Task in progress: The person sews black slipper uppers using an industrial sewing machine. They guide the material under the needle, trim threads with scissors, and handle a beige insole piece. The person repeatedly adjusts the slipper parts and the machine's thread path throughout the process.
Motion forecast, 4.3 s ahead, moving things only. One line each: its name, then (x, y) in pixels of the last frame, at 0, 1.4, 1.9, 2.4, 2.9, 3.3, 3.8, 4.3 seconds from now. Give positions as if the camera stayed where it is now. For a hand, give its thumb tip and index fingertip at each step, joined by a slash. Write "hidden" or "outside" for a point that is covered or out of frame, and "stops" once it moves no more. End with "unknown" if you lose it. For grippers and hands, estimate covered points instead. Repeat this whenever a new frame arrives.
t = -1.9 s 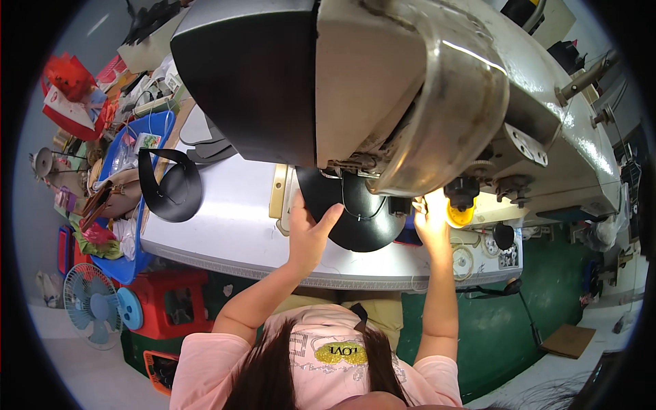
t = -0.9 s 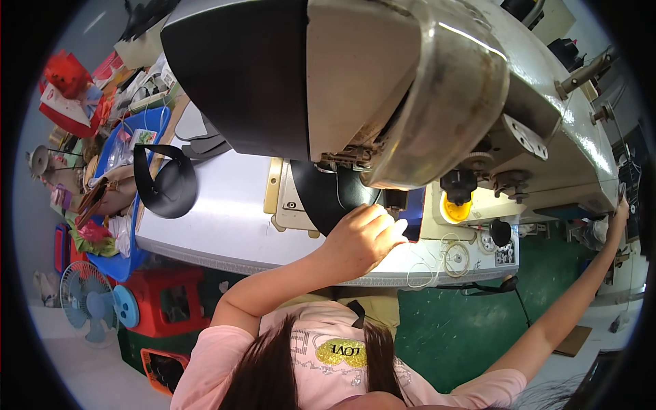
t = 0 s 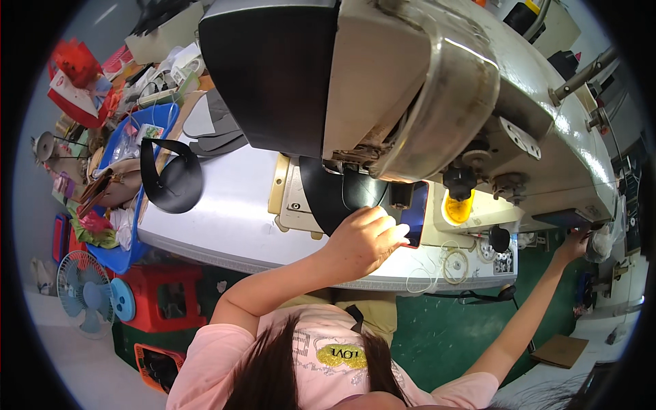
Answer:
black slipper upper: (340, 192) (337, 196) (347, 203) (349, 203) stops
left hand: (401, 244)/(406, 231) (403, 254)/(406, 237) (403, 288)/(409, 274) (328, 242)/(331, 254) (339, 194)/(338, 192) (338, 193)/(336, 189) (340, 191)/(340, 188) (344, 196)/(341, 198)
right hand: (587, 226)/(585, 222) (606, 217)/(603, 212) (486, 239)/(486, 234) (408, 210)/(399, 211) (412, 181)/(415, 178) (409, 179)/(408, 184) (411, 181)/(409, 192) (417, 191)/(408, 201)

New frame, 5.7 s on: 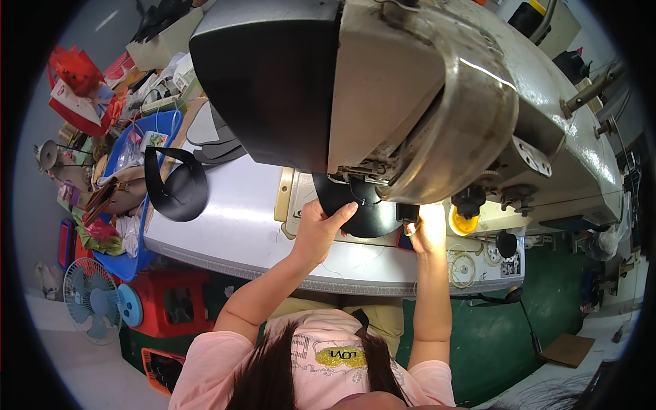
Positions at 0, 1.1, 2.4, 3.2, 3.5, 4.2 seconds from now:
black slipper upper: (361, 206) (349, 205) (359, 197) (361, 207) (360, 214) (355, 230)
thread snips: hidden (450, 252) (409, 203) (431, 213) (433, 223) (436, 252)
left hand: (355, 205)/(352, 209) (353, 212)/(355, 212) (333, 204)/(342, 211) (352, 194)/(353, 194) (353, 206)/(348, 197) (346, 222)/(344, 210)
right hand: (419, 200)/(415, 198) (438, 235)/(437, 232) (418, 177)/(409, 189) (412, 204)/(414, 203) (437, 216)/(432, 207) (426, 254)/(431, 236)

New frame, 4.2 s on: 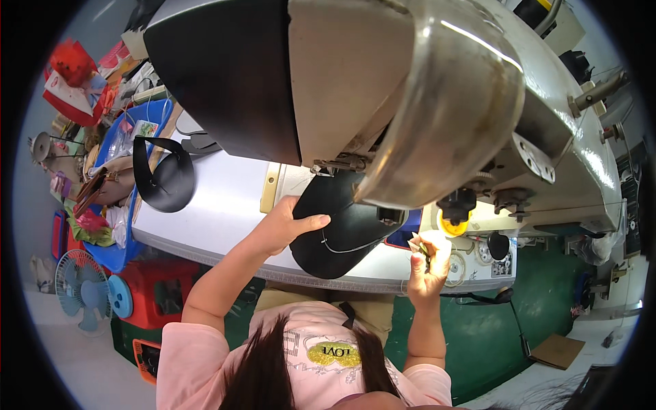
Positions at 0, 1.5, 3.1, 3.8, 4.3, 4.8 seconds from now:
black slipper upper: (340, 225) (333, 251) (300, 247) (294, 244) (231, 227) (236, 226)
thread snips: (423, 251) (376, 257) (340, 218) (312, 280) (345, 228) (273, 246)
left hand: (330, 218)/(329, 205) (319, 256)/(326, 224) (280, 259)/(282, 259) (271, 268)/(269, 268) (256, 269)/(250, 252) (262, 272)/(254, 249)
right hand: (413, 254)/(418, 234) (359, 268)/(356, 271) (320, 227)/(306, 222) (313, 269)/(317, 260) (331, 226)/(341, 209) (271, 249)/(281, 243)

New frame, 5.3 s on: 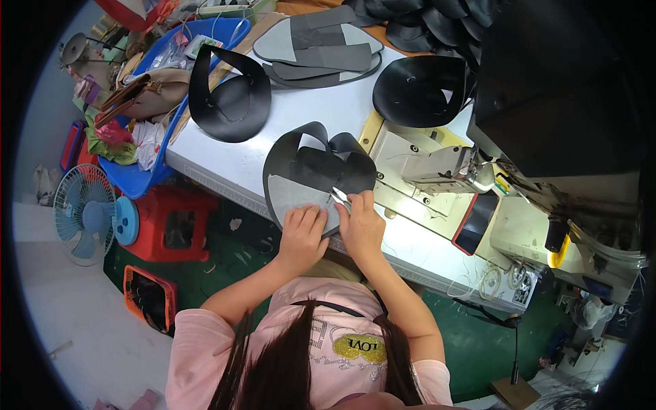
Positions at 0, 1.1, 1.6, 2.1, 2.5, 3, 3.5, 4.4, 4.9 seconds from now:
black slipper upper: (318, 178) (347, 219) (291, 111) (307, 146) (310, 151) stops
thread snips: (342, 200) (378, 225) (472, 229) hidden hidden hidden (489, 235) (487, 257) (484, 271)
beige insole piece: hidden hidden hidden hidden hidden hidden (478, 216) (465, 210) (462, 247)
beige insole piece: hidden hidden hidden hidden hidden hidden (479, 206) (480, 199) (488, 222)
left hand: (323, 238)/(325, 212) (310, 221)/(321, 202) (294, 190)/(307, 163) (317, 211)/(320, 194) (329, 213)/(336, 199) (375, 241)/(390, 225) (443, 235)/(458, 210) (431, 229)/(448, 219) (451, 205)/(455, 208)
right hand: (339, 204)/(351, 202) (365, 227)/(383, 221) (466, 211)/(467, 213) (483, 160)/(488, 160) (491, 189)/(496, 189) (500, 183)/(503, 182) (483, 224)/(481, 224) (471, 237)/(480, 233) (463, 269)/(462, 260)

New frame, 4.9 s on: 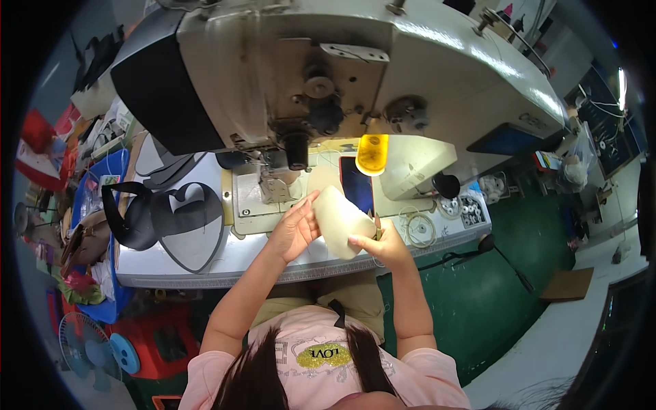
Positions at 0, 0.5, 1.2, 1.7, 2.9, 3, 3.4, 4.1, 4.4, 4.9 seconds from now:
thread snips: (377, 227) (355, 255) (338, 227) (319, 188) (335, 206) (333, 214) (345, 218) (316, 200) hidden hidden
beige insole piece: (341, 221) (308, 238) (303, 230) (274, 218) (263, 173) (263, 173) (263, 173) (263, 173) (268, 173) (269, 170)
left hand: (304, 197)/(323, 195) (296, 219)/(305, 214) (297, 224)/(313, 222) (272, 217)/(274, 213) (266, 202)/(260, 190) (283, 207)/(285, 192) (294, 212)/(294, 204) (257, 200)/(244, 190) (264, 178)/(264, 174) (267, 180)/(264, 171)
right hand: (351, 238)/(348, 231) (338, 264)/(325, 234) (314, 223)/(321, 229) (298, 178)/(301, 171) (310, 198)/(315, 203) (308, 204)/(313, 207) (323, 211)/(325, 212) (293, 186)/(296, 184) (320, 156)/(318, 164) (319, 155)/(320, 168)

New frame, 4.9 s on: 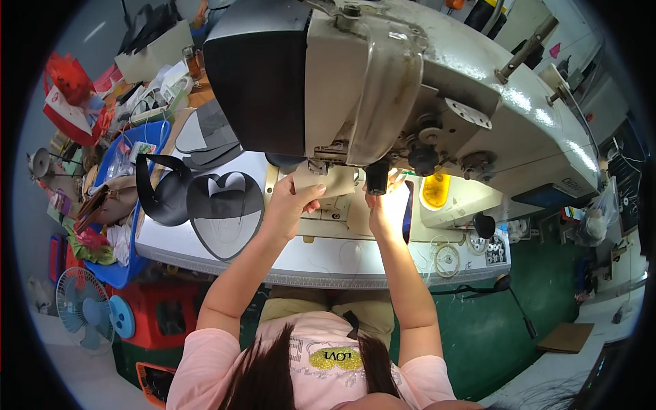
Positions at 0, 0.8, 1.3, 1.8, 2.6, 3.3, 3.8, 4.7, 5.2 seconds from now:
thread snips: hidden (359, 194) (396, 227) (501, 256) (483, 259) (465, 268) (474, 258) (481, 261) (472, 257)
left hand: (321, 188)/(318, 178) (340, 205)/(341, 200) (299, 169)/(302, 168) (315, 174)/(312, 168) (316, 184)/(317, 175) (314, 178)/(316, 178) (313, 140)/(313, 137) (310, 139)/(312, 137) (307, 151)/(310, 146)
right hand: (374, 175)/(373, 187) (348, 195)/(361, 189) (383, 211)/(383, 207) (502, 237)/(499, 228) (487, 241)/(483, 232) (473, 244)/(465, 240) (481, 239)/(477, 231) (491, 238)/(487, 231) (481, 237)/(477, 231)

